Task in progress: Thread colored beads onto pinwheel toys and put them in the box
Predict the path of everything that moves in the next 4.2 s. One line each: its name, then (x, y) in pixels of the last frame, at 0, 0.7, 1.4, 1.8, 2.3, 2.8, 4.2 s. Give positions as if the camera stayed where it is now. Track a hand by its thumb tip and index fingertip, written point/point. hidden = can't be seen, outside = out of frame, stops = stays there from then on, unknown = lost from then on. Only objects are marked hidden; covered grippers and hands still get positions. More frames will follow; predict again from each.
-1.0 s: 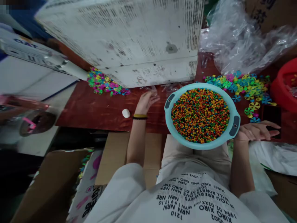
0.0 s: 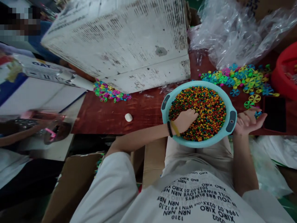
clear plastic toy tube: hidden hidden hidden hidden (190, 105) (196, 107) (199, 114)
blue pinwheel with yellow cap: hidden hidden hidden hidden hidden (233, 88) (205, 116)
left hand: (192, 116)/(194, 118) (198, 116)/(197, 117) (190, 116)/(190, 116) (199, 117)/(200, 117) (189, 111)/(191, 107) (196, 115)/(199, 110) (195, 119)/(201, 108)
right hand: (266, 110)/(261, 111) (265, 107)/(258, 108) (262, 107)/(257, 108) (261, 107)/(253, 107) (258, 107)/(248, 108) (231, 91)/(234, 88) (198, 114)/(208, 119)

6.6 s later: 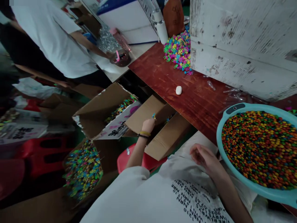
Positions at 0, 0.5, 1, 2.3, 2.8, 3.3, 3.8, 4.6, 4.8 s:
clear plastic toy tube: hidden hidden hidden (262, 138) (264, 134) (267, 131) (270, 127) (264, 133) (266, 134)
right hand: (197, 145)/(191, 155) (213, 159)/(207, 169) unknown

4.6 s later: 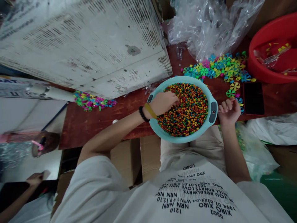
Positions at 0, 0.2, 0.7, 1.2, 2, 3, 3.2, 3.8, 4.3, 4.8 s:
clear plastic toy tube: (177, 103) (178, 102) (181, 100) hidden hidden (167, 100) (161, 100) (157, 95) (155, 107) (153, 119)
green pinwheel with pink cap: hidden hidden hidden hidden hidden (225, 97) (219, 97) (149, 78) (154, 82) (135, 97)
left hand: (177, 104)/(178, 106) (178, 113)/(178, 116) (182, 100)/(183, 98) (187, 110)/(189, 112) unknown
right hand: (235, 97)/(233, 102) (234, 97)/(233, 101) (234, 97)/(232, 102) (234, 97)/(232, 101) (234, 97)/(232, 102) (229, 99)/(228, 99) (224, 99)/(223, 100) (151, 85)/(155, 87) (163, 90)/(165, 86) (160, 127)/(163, 119)

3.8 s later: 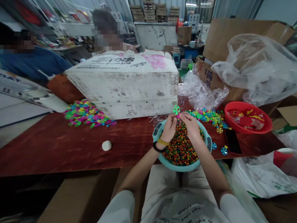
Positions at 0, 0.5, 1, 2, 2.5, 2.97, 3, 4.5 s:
clear plastic toy tube: (178, 122) (176, 129) (175, 137) (170, 183) (167, 193) outside outside hidden
green pinwheel with pink cap: (176, 111) (179, 114) (168, 120) (148, 170) (148, 200) outside outside hidden
left hand: (176, 117)/(178, 118) (180, 118)/(180, 120) (167, 127)/(178, 127) (146, 180)/(165, 176) (159, 191)/(170, 202) outside outside (176, 145)/(176, 147)
right hand: (179, 115)/(178, 117) (183, 120)/(182, 118) (176, 145)/(176, 142) unknown

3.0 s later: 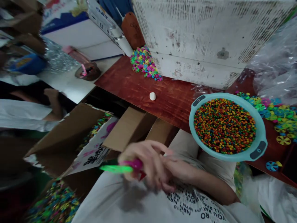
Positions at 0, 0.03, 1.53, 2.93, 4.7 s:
clear plastic toy tube: (155, 168) (143, 156) hidden hidden hidden
green pinwheel with pink cap: (120, 168) (96, 161) hidden hidden hidden
left hand: (122, 176)/(138, 174) (104, 161)/(117, 152) (209, 123)/(208, 125) unknown

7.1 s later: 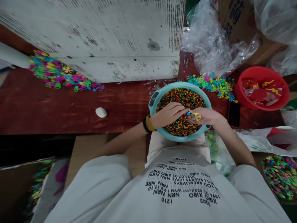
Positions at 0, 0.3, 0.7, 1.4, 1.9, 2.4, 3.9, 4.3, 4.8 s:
clear plastic toy tube: (185, 113) (183, 116) (175, 119) (179, 152) hidden hidden hidden hidden hidden
yellow pinwheel with blue cap: (195, 116) (195, 116) (170, 104) (159, 154) hidden hidden hidden hidden hidden
blue pinwheel with yellow cap: (223, 123) (223, 123) (223, 123) (223, 123) (223, 123) (223, 123) (219, 118) stops
left hand: (179, 115)/(188, 111) (180, 118)/(188, 110) (170, 109)/(176, 108) (174, 166)/(180, 160) unknown
right hand: (186, 113)/(190, 117) (185, 110)/(191, 121) (178, 121)/(176, 109) (176, 153)/(173, 156) unknown

